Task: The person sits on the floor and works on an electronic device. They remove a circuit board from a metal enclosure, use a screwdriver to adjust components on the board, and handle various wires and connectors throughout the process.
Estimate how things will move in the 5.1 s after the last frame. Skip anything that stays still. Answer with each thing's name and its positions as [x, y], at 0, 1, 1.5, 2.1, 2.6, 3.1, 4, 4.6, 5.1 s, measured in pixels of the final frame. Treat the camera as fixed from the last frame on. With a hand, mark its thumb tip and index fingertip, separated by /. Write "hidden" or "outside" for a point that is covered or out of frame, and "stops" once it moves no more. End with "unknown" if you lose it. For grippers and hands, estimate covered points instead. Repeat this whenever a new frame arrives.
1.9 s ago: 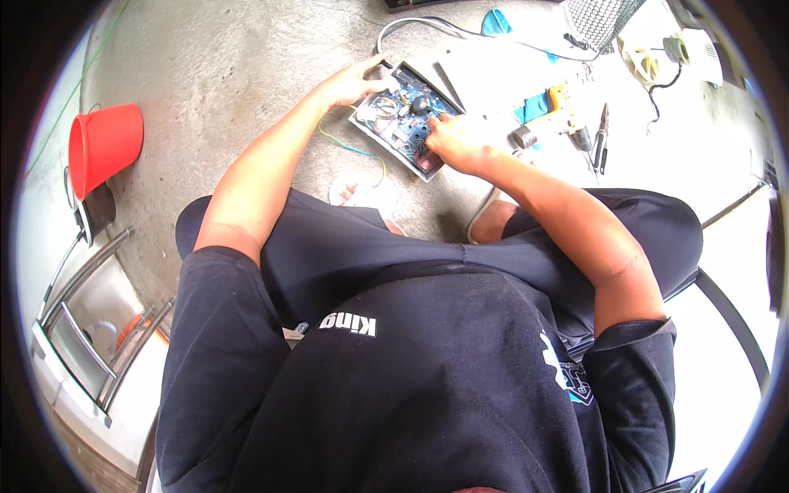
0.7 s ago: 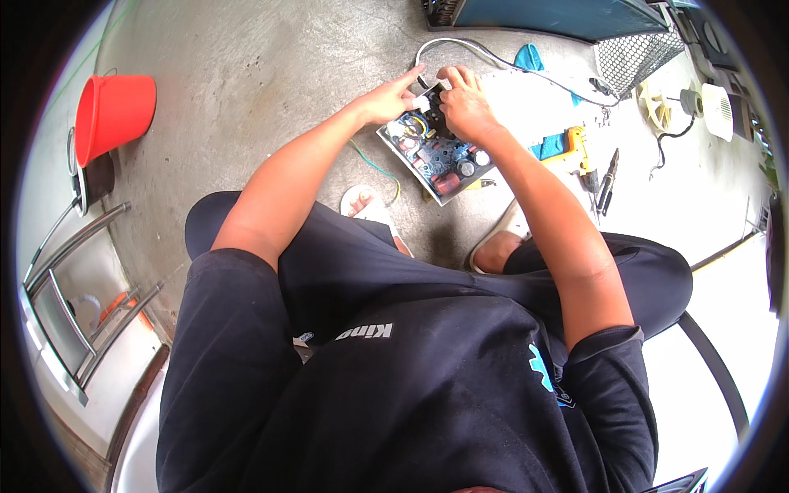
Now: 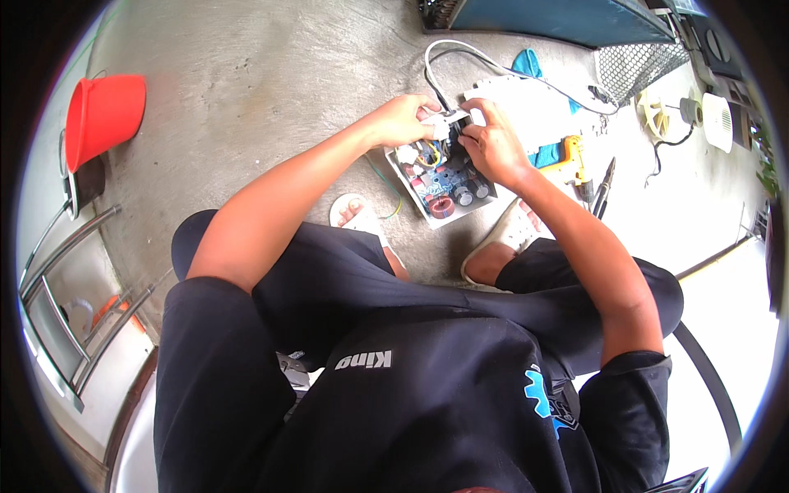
grey metal enclosure: [441, 169] [445, 175] [442, 168] [440, 164] [428, 156] [427, 152] [417, 146] stops
blue circuit board with copper coil: [441, 175] [445, 179] [442, 173] [440, 167] [427, 160] [424, 152] [417, 147] stops
left hand: [433, 135]/[436, 108] [442, 135]/[444, 115] [436, 125]/[430, 97] [434, 121]/[439, 88] [418, 102]/[421, 86] [378, 140]/[383, 92] [420, 199]/[397, 173] [427, 206]/[405, 166] [432, 203]/[426, 175]
right hand: [465, 142]/[467, 137] [466, 137]/[467, 138] [469, 146]/[466, 142] [471, 145]/[470, 142] [471, 166]/[470, 152] [439, 186]/[446, 183] [442, 174]/[443, 164] [445, 182]/[449, 178] [449, 174]/[451, 166]

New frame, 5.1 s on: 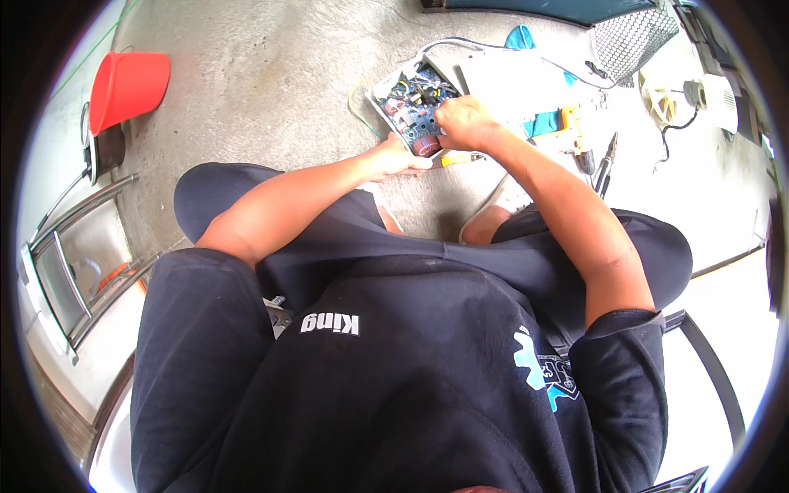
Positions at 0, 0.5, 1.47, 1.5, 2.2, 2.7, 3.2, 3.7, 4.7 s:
blue circuit board with copper coil: [417, 110] [417, 101] [419, 104] [420, 100] [424, 102] [426, 101] [424, 107] [424, 108] [418, 56]
left hand: [430, 165]/[426, 142] [421, 149]/[405, 128] [429, 138]/[420, 123] [430, 135]/[421, 121] [416, 135]/[412, 116] [421, 141]/[419, 123] [413, 152]/[415, 132] [407, 153]/[412, 131] [379, 24]/[390, 33]
right hand: [446, 136]/[448, 130] [439, 131]/[445, 119] [451, 125]/[455, 89] [455, 125]/[464, 84] [460, 124]/[459, 125] [463, 130]/[460, 128] [468, 146]/[470, 129] [467, 148]/[465, 133] [480, 132]/[473, 104]

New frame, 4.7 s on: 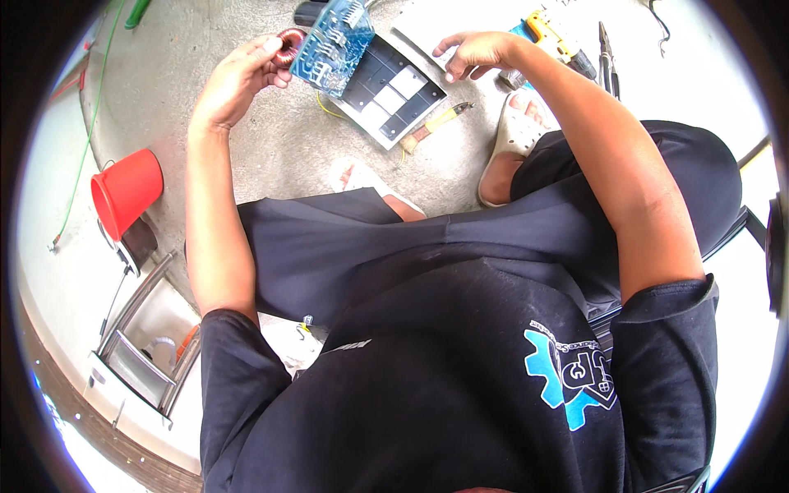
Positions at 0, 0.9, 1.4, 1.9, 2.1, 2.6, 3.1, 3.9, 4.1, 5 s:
grey metal enclosure: [385, 91] [383, 88] [388, 88] [372, 79] [370, 78] [372, 62] [342, 7] [344, 12] [338, 11] [379, 87]
blue circuit board with copper coil: [333, 44] [272, 47] [274, 45] [255, 50] [250, 53] [241, 54] [221, 64] [237, 70] [231, 69] [242, 82]
left hand: [272, 42]/[295, 39] [206, 61]/[226, 57] [203, 52]/[224, 46] [187, 54]/[212, 38] [182, 55]/[207, 39] [175, 55]/[198, 45] [153, 71]/[177, 59] [170, 63]/[196, 49] [157, 66]/[182, 52] [168, 65]/[190, 57]
right hand: [448, 82]/[433, 56] [432, 88]/[426, 66] [431, 90]/[426, 68] [415, 75]/[422, 76] [407, 71]/[409, 75] [406, 58]/[418, 35] [409, 7]/outside [407, 5]/outside [399, 7]/outside [430, 66]/[422, 64]

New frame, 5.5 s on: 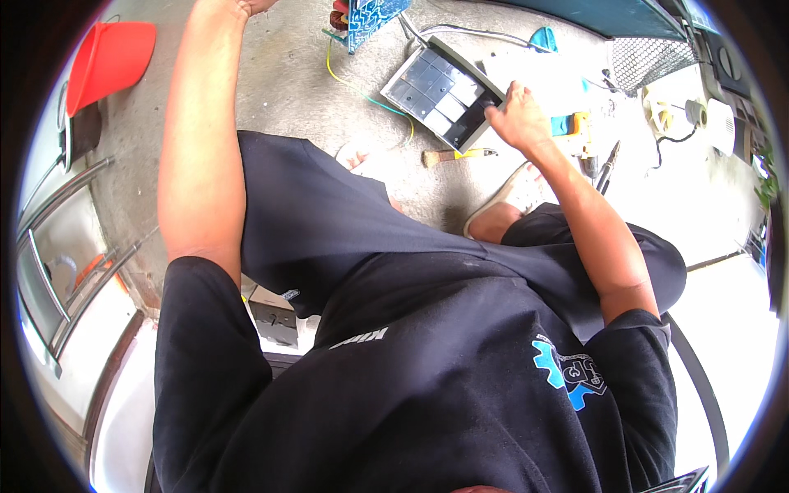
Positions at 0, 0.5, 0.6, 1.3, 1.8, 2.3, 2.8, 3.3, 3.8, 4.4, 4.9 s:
blue circuit board with copper coil: [372, 16] outside outside outside outside outside [360, 2] [363, 2] [373, 2] outside outside
yellow-handled brush: [459, 155] [451, 157] [450, 158] [468, 125] [435, 68] [410, 82] [417, 76] [414, 83] [412, 75] [389, 94] [404, 84]
right hand: [494, 112]/[512, 90] [486, 153]/[484, 148] [485, 153]/[483, 151] [506, 127]/[499, 117] [441, 87]/[442, 85] [434, 100]/[420, 93] [438, 95]/[424, 85] [429, 100]/[415, 91] [414, 96]/[410, 96] [405, 105]/[404, 103] [417, 97]/[415, 98]

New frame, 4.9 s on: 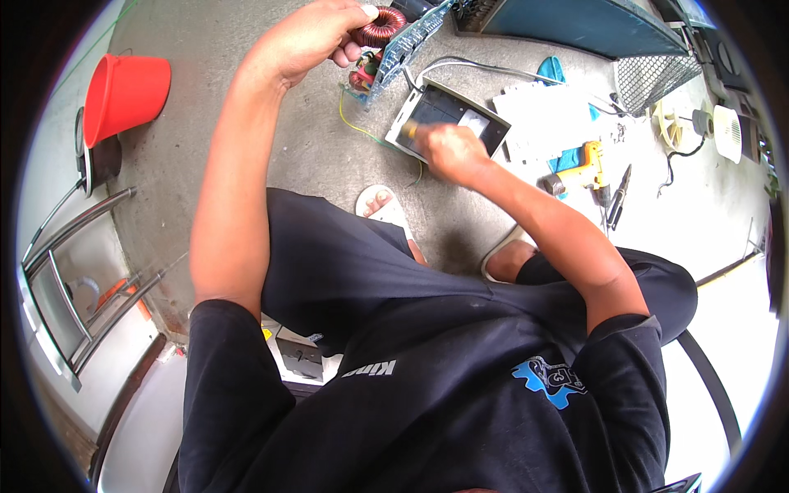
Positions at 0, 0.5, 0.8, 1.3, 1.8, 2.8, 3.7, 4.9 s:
grey metal enclosure: [448, 131] [448, 131] [448, 131] [448, 131] [448, 131] [466, 124] [571, 55] [498, 78]
blue circuit board with copper coil: [406, 46] [404, 52] [403, 56] [398, 55] [409, 52] [400, 40] outside [349, 11]
yellow-handled brush: [417, 132] [416, 138] [410, 138] [445, 147] [538, 166] [502, 202] stops
left hand: [369, 11]/[383, 32] [371, 14]/[383, 34] [366, 13]/[375, 33] [369, 7]/[375, 26] [383, 2]/[389, 22] outside/[364, 17] outside outside
right hand: [430, 142]/[428, 143] [420, 146]/[427, 144] [415, 138]/[422, 136] [464, 154]/[465, 148] [542, 146]/[549, 145] [496, 134]/[505, 120] [580, 100]/[621, 45] [515, 88]/[551, 61]

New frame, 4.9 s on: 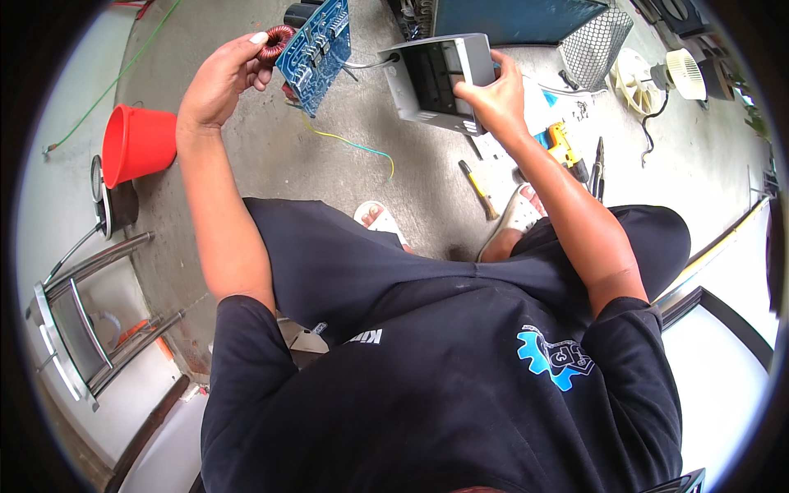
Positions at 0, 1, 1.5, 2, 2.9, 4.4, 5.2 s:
grey metal enclosure: [441, 83] [417, 149] stops
blue circuit board with copper coil: [313, 54] [359, 75] [350, 83] [355, 80] stops
left hand: [260, 35]/[278, 48] [327, 46]/[340, 62] [325, 49]/[333, 66] [323, 53]/[329, 71] [325, 54]/[329, 74] [328, 51]/[330, 71] [342, 53]/[344, 73]
right hand: [458, 87]/[485, 58] [445, 156]/[440, 160] [443, 129]/[439, 127] [439, 139]/[443, 135] [439, 140]/[444, 136] [487, 116]/[489, 107] [461, 200]/[470, 192]

